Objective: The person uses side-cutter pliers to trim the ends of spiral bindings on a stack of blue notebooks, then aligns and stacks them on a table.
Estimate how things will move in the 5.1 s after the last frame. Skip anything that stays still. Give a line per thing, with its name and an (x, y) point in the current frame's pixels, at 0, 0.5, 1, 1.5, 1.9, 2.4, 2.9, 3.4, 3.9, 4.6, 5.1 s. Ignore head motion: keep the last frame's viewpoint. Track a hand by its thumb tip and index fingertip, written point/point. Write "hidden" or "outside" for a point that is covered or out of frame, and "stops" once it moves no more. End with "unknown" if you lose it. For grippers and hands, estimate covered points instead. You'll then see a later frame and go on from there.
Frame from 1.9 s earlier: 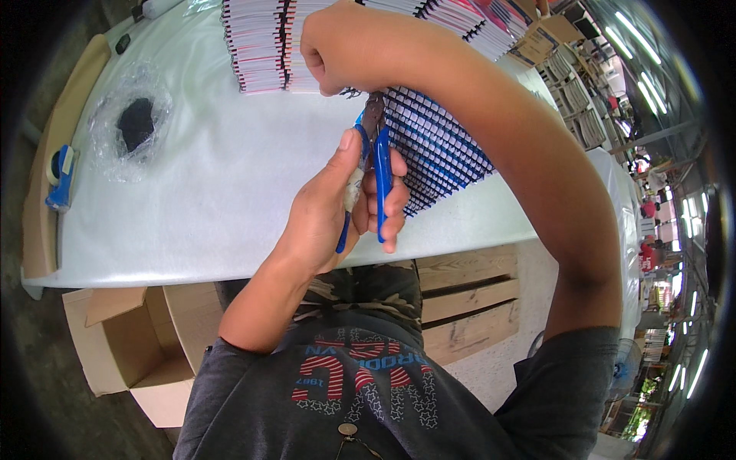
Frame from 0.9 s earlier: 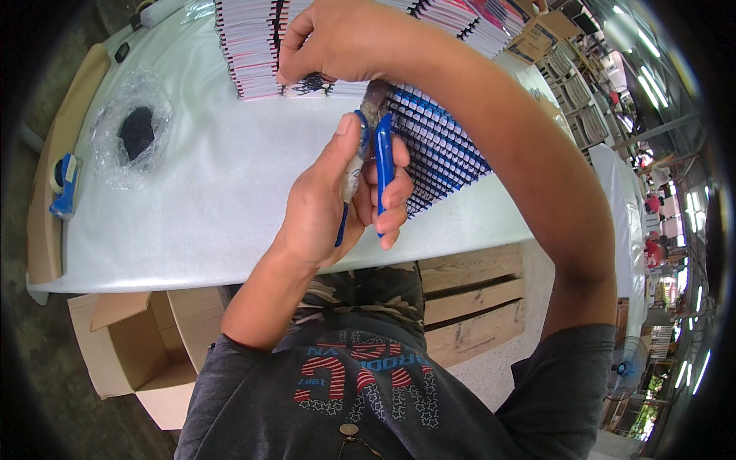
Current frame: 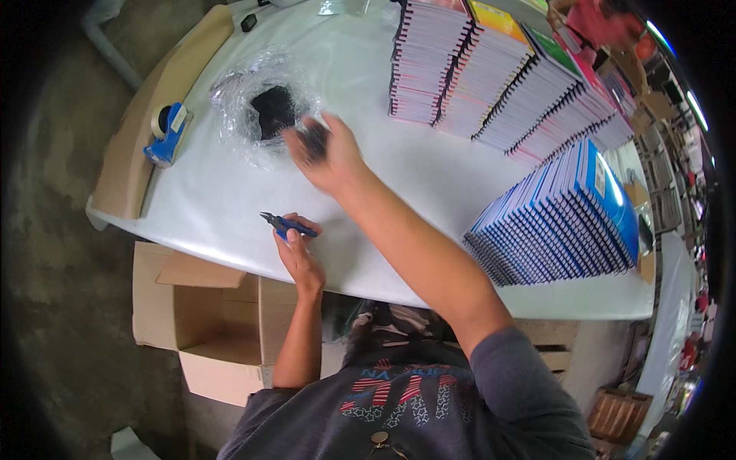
blue-handled side-cutter pliers: (287, 225) (299, 212) (303, 95) (223, 123) (524, 228) (539, 238) (533, 223) (523, 221) (521, 226) (512, 250) (502, 252)
clear plastic bag with black contents: (268, 109) (268, 109) (257, 107) (196, 110) (205, 114) stops
left hand: (289, 227)/(294, 216) (316, 215)/(311, 207) (310, 105)/(289, 98) (226, 94)/(228, 108) (499, 196)/(552, 227) (522, 203)/(563, 236) (543, 240)/(530, 232) (540, 235)/(515, 217) (540, 241)/(513, 219) (522, 227)/(530, 250) (496, 218)/(523, 251)
right hand: (323, 116)/(301, 120) (695, 335)/(686, 141) (534, 442)/(561, 371) (539, 436)/(553, 393) (625, 445)/(649, 414) (588, 209)/(590, 186) (582, 217)/(590, 192) (583, 218)/(593, 189) (577, 228)/(594, 194) (573, 232)/(593, 188) (574, 239)/(594, 188)

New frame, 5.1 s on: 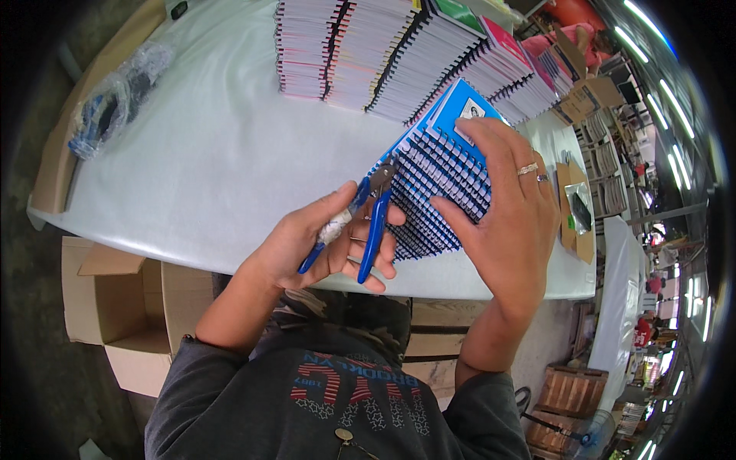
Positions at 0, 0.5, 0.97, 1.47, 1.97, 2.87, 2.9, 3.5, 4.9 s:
blue-handled side-cutter pliers: (360, 219) (370, 215) (364, 224) (357, 222) (348, 225) (342, 232) (346, 231) (347, 231) (335, 240)
left hand: (343, 177)/(394, 218) (359, 192)/(383, 209) (353, 198)/(379, 215) (346, 198)/(371, 214) (341, 195)/(377, 223) (346, 212)/(371, 231) (348, 216)/(368, 231) (344, 214)/(365, 227) (320, 210)/(364, 237)

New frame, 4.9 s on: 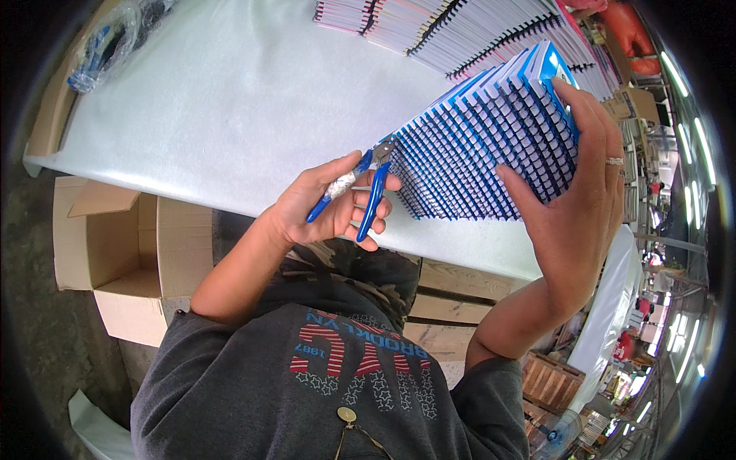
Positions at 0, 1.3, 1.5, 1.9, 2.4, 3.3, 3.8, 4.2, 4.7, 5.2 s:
blue-handled side-cutter pliers: (365, 184) (362, 195) (355, 183) (356, 185) (359, 172) (355, 171) (354, 168) (345, 183) stops
left hand: (351, 148)/(397, 185) (367, 169)/(378, 196) (348, 151)/(384, 187) (349, 151)/(383, 187) (372, 173)/(360, 171) (366, 173)/(354, 174) (363, 167)/(349, 173) (345, 152)/(376, 187) (338, 154)/(367, 186) (343, 158)/(368, 190)
right hand: (514, 166)/(561, 88) (511, 167)/(559, 89) (512, 167)/(558, 90) (514, 166)/(558, 90) (511, 163)/(558, 91) (512, 162)/(559, 88) (510, 162)/(560, 85) (514, 160)/(559, 88) (509, 223)/(648, 243) (403, 209)/(439, 183)

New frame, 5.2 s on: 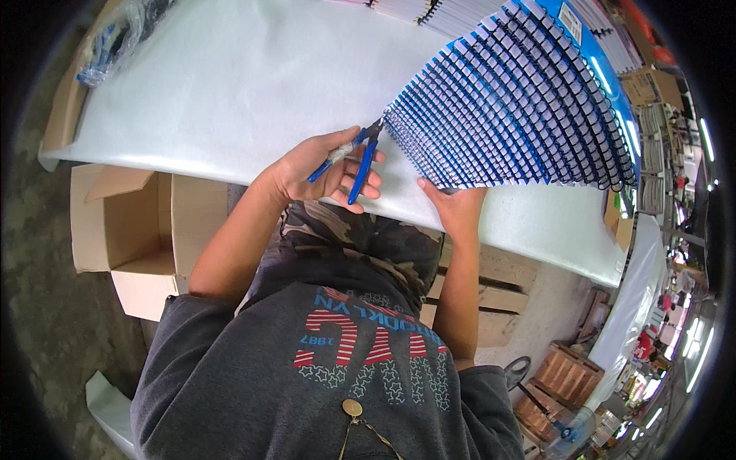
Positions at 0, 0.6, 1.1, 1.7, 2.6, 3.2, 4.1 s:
blue-handled side-cutter pliers: (355, 155) (332, 140) (181, 85) (181, 85) hidden hidden hidden
stack of blue spiral notebooks: (517, 106) (517, 106) (506, 122) (416, 36) outside outside hidden
left hand: (354, 126)/(382, 160) (336, 114)/(353, 140) (244, 84)/(225, 66) (374, 163)/(323, 103) (280, 16)/outside (281, 4)/outside outside
right hand: (421, 181)/(459, 154) (424, 181)/(463, 157) (481, 174)/(488, 153) (407, 137)/(411, 121) (299, 20)/(315, 1) (296, 23)/(303, 3) (427, 85)/(435, 71)

